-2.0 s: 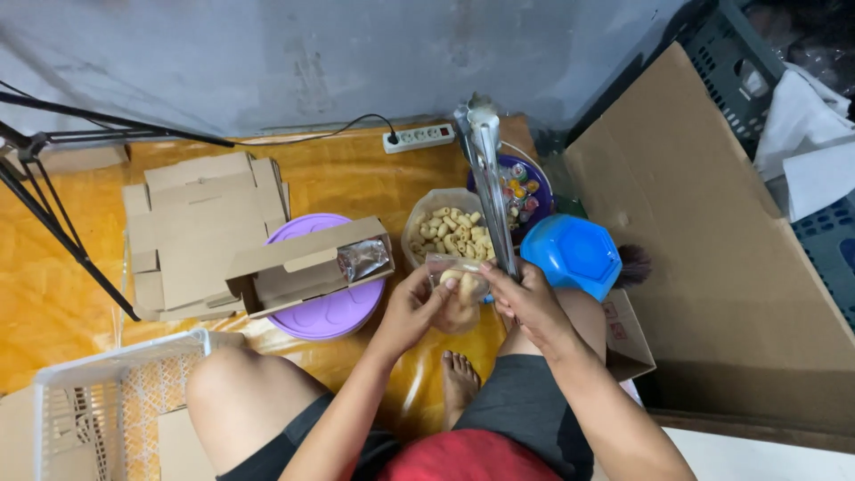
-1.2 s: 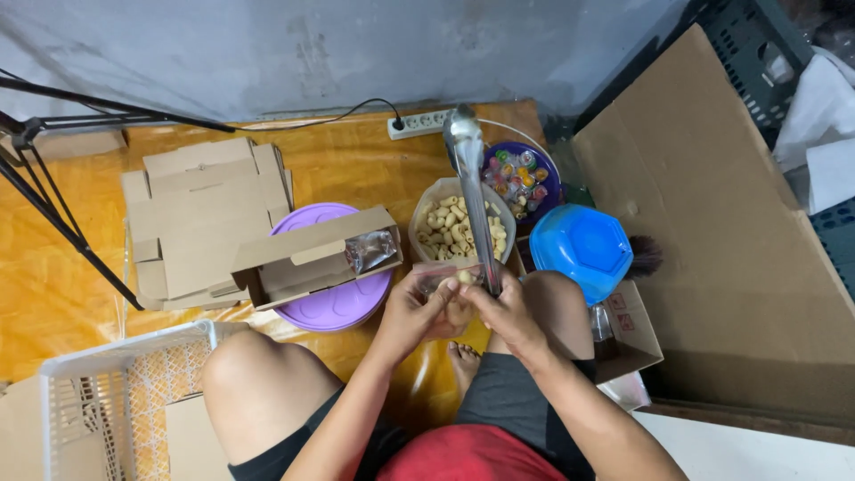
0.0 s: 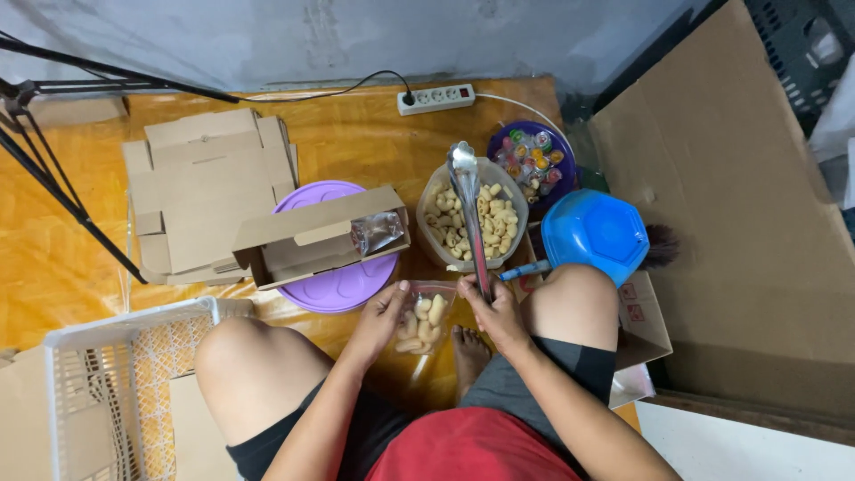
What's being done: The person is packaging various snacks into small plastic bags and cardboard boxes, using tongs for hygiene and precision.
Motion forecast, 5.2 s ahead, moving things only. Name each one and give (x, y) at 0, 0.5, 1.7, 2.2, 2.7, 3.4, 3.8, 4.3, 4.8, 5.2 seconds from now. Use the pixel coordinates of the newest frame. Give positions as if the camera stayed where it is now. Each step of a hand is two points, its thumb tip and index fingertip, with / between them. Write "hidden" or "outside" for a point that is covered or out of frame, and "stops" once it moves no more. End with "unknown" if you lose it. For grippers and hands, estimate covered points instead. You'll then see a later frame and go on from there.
metal tongs: (472, 220) (454, 241) (462, 256) (495, 246) (483, 239) (492, 236) (519, 241) (494, 218) (530, 244) (507, 248)
small plastic bag of pale puffed snacks: (423, 321) (434, 325) (444, 321) (431, 318) (430, 317) (433, 313) (436, 304) (439, 313) stops
left hand: (409, 287)/(419, 290) (433, 300)/(439, 303) (434, 312)/(430, 311) (427, 305)/(427, 300) (421, 302)/(424, 297) (420, 296)/(424, 293) (423, 290)/(425, 285) (425, 299)/(429, 296) stops
right hand: (460, 285)/(461, 284) (454, 306)/(457, 306) (460, 315)/(462, 317) (516, 281)/(524, 258) (504, 268)/(512, 244) (516, 268)/(518, 248) (536, 272)/(544, 253) (508, 244)/(516, 245) (549, 270)/(556, 254) (523, 275)/(532, 265)

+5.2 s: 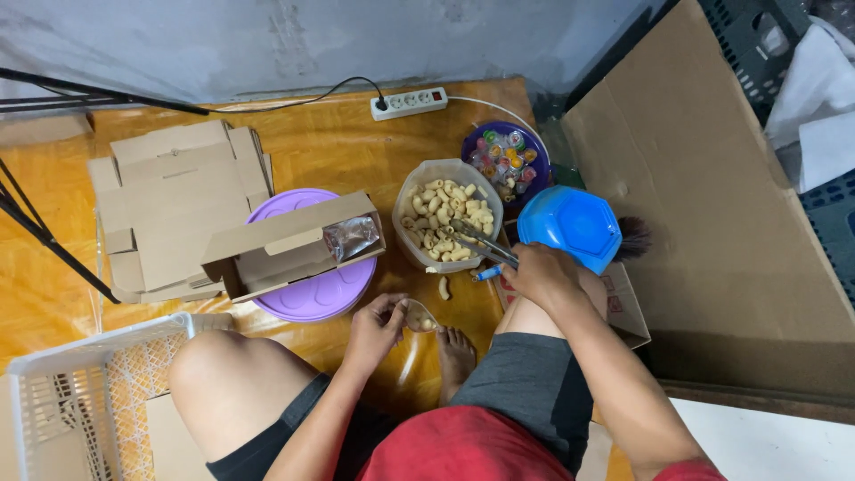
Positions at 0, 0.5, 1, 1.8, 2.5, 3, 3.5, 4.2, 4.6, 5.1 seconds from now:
metal tongs: (484, 244) (489, 247) (459, 237) (527, 284) (449, 217) (476, 170) (471, 179) (457, 207) (459, 213) (573, 176)
small plastic bag of pale puffed snacks: (418, 317) (416, 316) (417, 314) (428, 265) (447, 270) (435, 283) (430, 306) (298, 265) (284, 257) (285, 263)
left hand: (403, 303)/(408, 300) (402, 302)/(407, 299) (401, 304)/(405, 299) (409, 252)/(416, 255) (428, 261)/(436, 261) (418, 266)/(423, 263) (401, 284)/(400, 281) (248, 276)/(251, 277) (310, 274)/(295, 259) (258, 296)/(256, 285)
right hand: (500, 270)/(509, 260) (509, 270)/(517, 251) (490, 261)/(491, 242) (568, 327)/(560, 290) (457, 281)/(467, 275) (461, 252)/(466, 252) (453, 262)/(456, 261) (448, 278)/(450, 281) (450, 282)/(451, 284) (546, 238)/(549, 243)

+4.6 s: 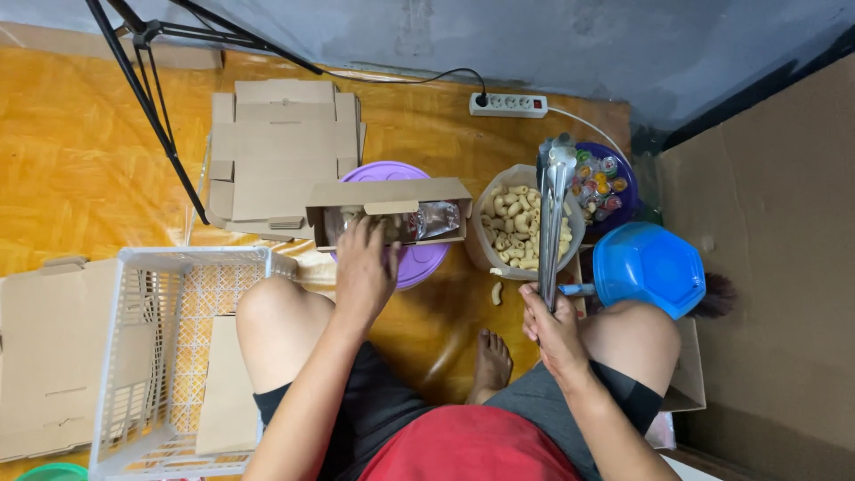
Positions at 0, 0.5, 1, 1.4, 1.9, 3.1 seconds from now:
metal tongs: (552, 224) (682, 218) (734, 278) (755, 279) (654, 205) (693, 199)
blue hexagonal lid: (649, 270) (649, 270) (643, 274) (666, 265) (576, 208) (534, 221)
left hand: (394, 246)/(384, 228) (350, 252)/(349, 242) (259, 267)/(259, 275) (267, 264)/(265, 273) (266, 263)/(266, 271) (265, 270)/(266, 279)
right hand: (524, 290)/(524, 292) (635, 273)/(636, 279) (689, 281)/(697, 311) (703, 286)/(701, 304) (622, 218)/(625, 232) (669, 238)/(630, 255)

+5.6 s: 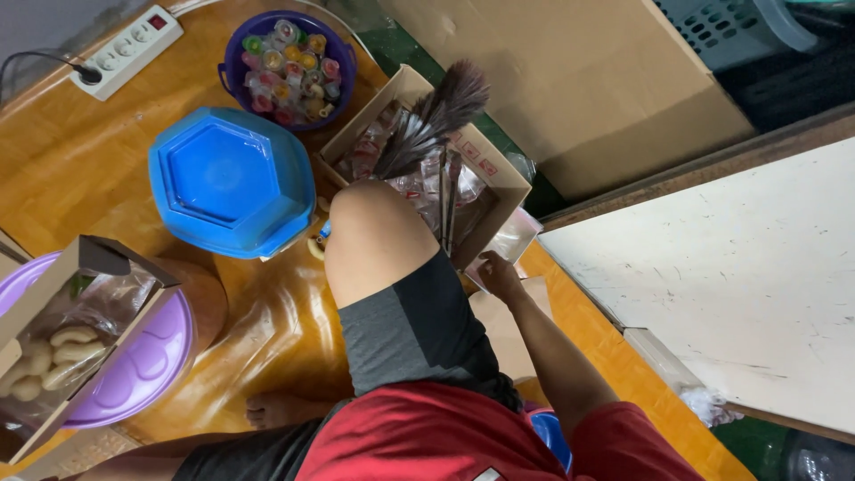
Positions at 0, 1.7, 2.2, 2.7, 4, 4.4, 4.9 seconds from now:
small plastic bag of pale puffed snacks: (51, 361) (51, 361) (51, 361) (51, 361) (51, 361) (51, 361) (148, 236)
long open cardboard snack box: (70, 341) (70, 341) (70, 341) (70, 341) (73, 349) (54, 350) (166, 213)
small empty clear plastic bag: hidden hidden hidden hidden (237, 308) (229, 310) (314, 216)
right hand: (476, 268)/(477, 255) (493, 256)/(492, 253) (478, 265)/(483, 260) (491, 250)/(486, 255) (175, 263)/(192, 252) (166, 257)/(179, 247) (294, 158)/(298, 161)

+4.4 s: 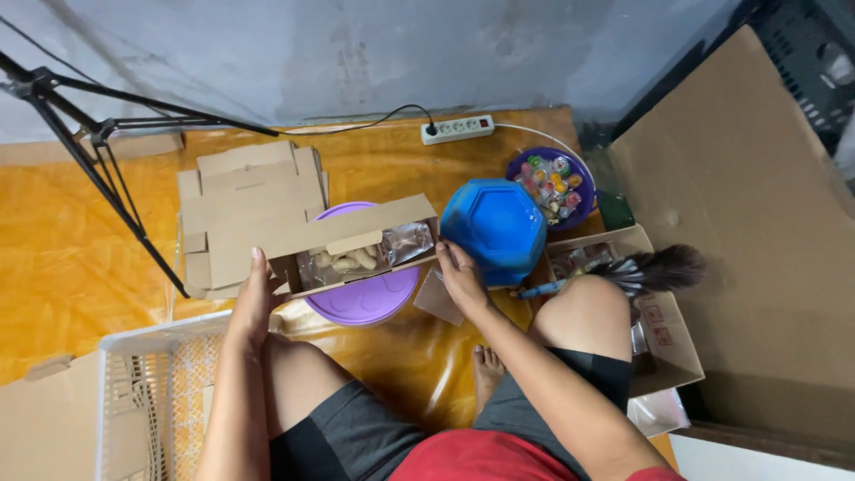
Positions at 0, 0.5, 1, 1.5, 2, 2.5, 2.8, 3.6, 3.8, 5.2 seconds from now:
small plastic bag of pale puffed snacks: (343, 261) (443, 222) (477, 216) stops
long open cardboard snack box: (354, 249) (471, 216) (503, 213) (510, 209) stops
small empty clear plastic bag: (438, 297) (527, 276) (557, 274) (497, 353) (437, 315) (439, 320) (439, 323) (440, 323) (442, 325) (439, 314)
left hand: (249, 249)/(274, 260) (398, 185)/(401, 201) (437, 174)/(438, 195) (442, 308)/(436, 291) (434, 319)/(431, 312) (439, 319)/(441, 321) (441, 319)/(438, 319) (437, 316)/(437, 323) (436, 317)/(437, 326) (446, 317)/(442, 323)
right hand: (440, 240)/(439, 240) (548, 232)/(541, 236) (574, 232)/(571, 240) (503, 316)/(496, 310) (455, 309)/(453, 307) (456, 307)/(452, 311) (453, 311)/(449, 315) (450, 314)/(447, 316) (449, 308)/(446, 316) (450, 320)/(450, 313)

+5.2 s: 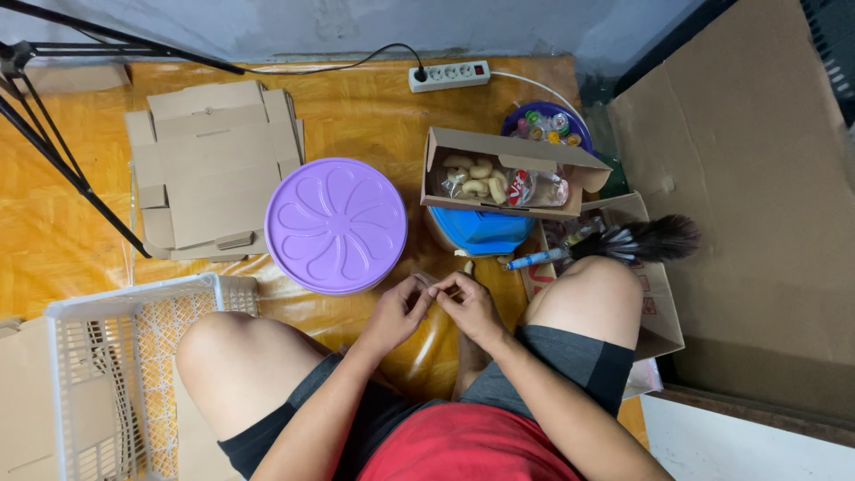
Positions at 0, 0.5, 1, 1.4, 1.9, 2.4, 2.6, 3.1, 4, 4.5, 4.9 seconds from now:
round purple lid: (335, 226) (335, 226) (335, 226) (335, 226) (335, 226) (335, 226) (335, 226) (336, 227) (423, 266) (425, 250) (425, 249)
small empty clear plastic bag: (426, 286) (427, 289) (425, 288) (433, 285) (425, 298) (339, 257) (270, 241) (243, 233) (248, 233) (283, 238) (293, 242)
left hand: (434, 291)/(429, 296) (428, 290)/(429, 297) (416, 293)/(421, 297) (425, 291)/(420, 297) (424, 306)/(416, 302) (318, 254)/(326, 240) (229, 238)/(233, 228) (210, 234)/(214, 226) (213, 230)/(215, 221) (247, 231)/(252, 222) (258, 230)/(261, 222)
right hand: (437, 292)/(437, 284) (433, 290)/(436, 287) (428, 304)/(426, 293) (433, 298)/(432, 296) (436, 302)/(437, 292) (419, 270)/(422, 273) (391, 260)/(403, 264) (393, 251)/(406, 248) (445, 320)/(441, 324) (446, 292)/(437, 301) (445, 297)/(437, 312)

